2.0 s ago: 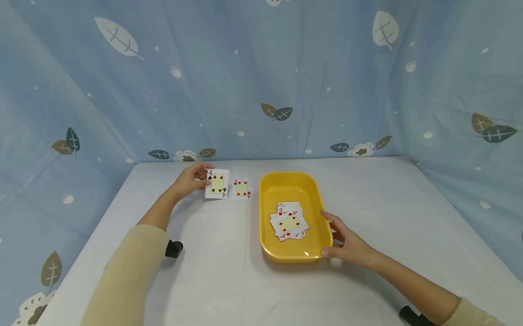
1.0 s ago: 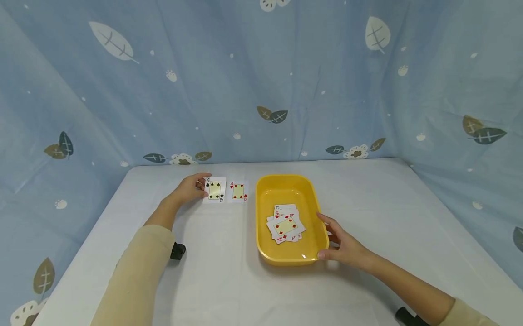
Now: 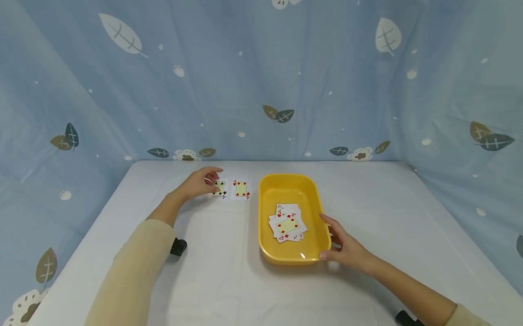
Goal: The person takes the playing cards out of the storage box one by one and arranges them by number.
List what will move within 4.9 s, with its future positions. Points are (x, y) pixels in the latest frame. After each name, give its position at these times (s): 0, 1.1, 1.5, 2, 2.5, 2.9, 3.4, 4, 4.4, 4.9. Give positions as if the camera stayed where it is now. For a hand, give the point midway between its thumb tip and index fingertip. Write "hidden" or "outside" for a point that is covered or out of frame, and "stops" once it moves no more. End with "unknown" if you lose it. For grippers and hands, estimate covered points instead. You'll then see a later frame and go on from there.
four of diamonds playing card: (288, 226) (288, 226) (288, 226) (289, 226) (291, 225) (293, 224) (293, 223) (299, 216) (298, 209) (291, 202)
left hand: (218, 180) (268, 205) (285, 208) (294, 214) (294, 223) (292, 225) (295, 219) (299, 208) (295, 199) (286, 192)

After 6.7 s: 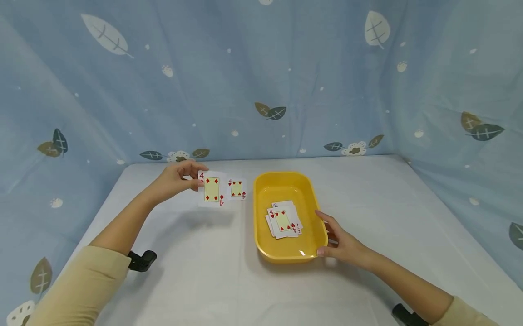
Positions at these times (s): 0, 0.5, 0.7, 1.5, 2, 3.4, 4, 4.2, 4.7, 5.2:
four of diamonds playing card: (212, 189) (193, 182) (188, 183) (181, 186) (187, 187) stops
left hand: (202, 179) (184, 171) (178, 172) (172, 178) (178, 179) (179, 184) (196, 182) (204, 186) (224, 194) (245, 194)

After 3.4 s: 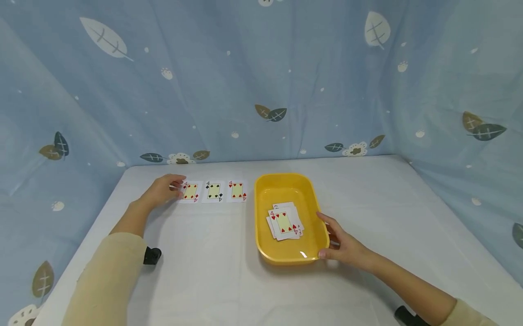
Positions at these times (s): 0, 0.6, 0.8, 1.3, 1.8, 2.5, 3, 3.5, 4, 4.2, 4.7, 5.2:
four of hearts playing card: (283, 223) (283, 223) (283, 223) (283, 223) (283, 223) (283, 223) (284, 223) (282, 223) (279, 223) (278, 217) (280, 202) (265, 181)
left hand: (180, 186) (197, 184) (205, 187) (224, 195) (246, 196) (287, 219) (288, 231) (288, 233) (288, 230) (288, 221) (288, 197) (267, 176)

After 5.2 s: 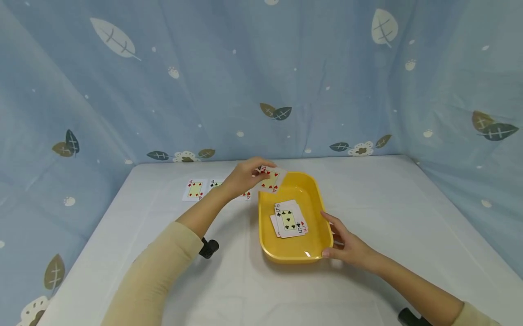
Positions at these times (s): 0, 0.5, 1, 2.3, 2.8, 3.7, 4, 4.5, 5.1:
four of hearts playing card: (269, 179) (257, 176) (256, 179) (199, 174) (179, 182) (166, 187) (167, 186) (171, 188) (172, 190)
left hand: (271, 174) (256, 169) (252, 172) (190, 169) (170, 174) (161, 180) (161, 180) (164, 185) (165, 184)

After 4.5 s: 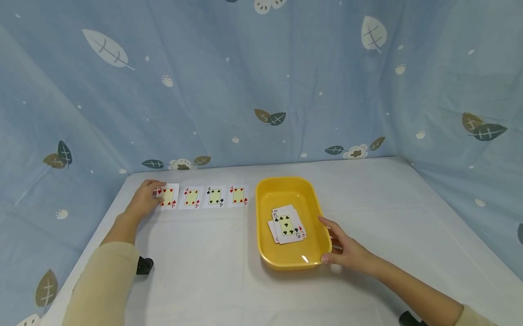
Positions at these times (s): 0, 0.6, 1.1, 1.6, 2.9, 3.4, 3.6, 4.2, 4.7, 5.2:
left hand: (159, 193) (160, 191) (174, 190) (198, 188) (279, 219) (292, 230) (293, 235) (291, 239) (289, 236) (290, 216)

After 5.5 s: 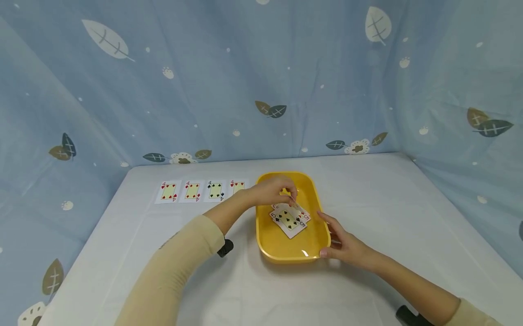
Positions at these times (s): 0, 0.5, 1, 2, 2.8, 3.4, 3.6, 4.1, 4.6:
five of clubs playing card: (285, 207) (292, 202) (278, 193) (233, 193) (231, 218) stops
left hand: (293, 203) (292, 192) (273, 183) (224, 184) (226, 208) (229, 211) (230, 211) (229, 213) (234, 211)

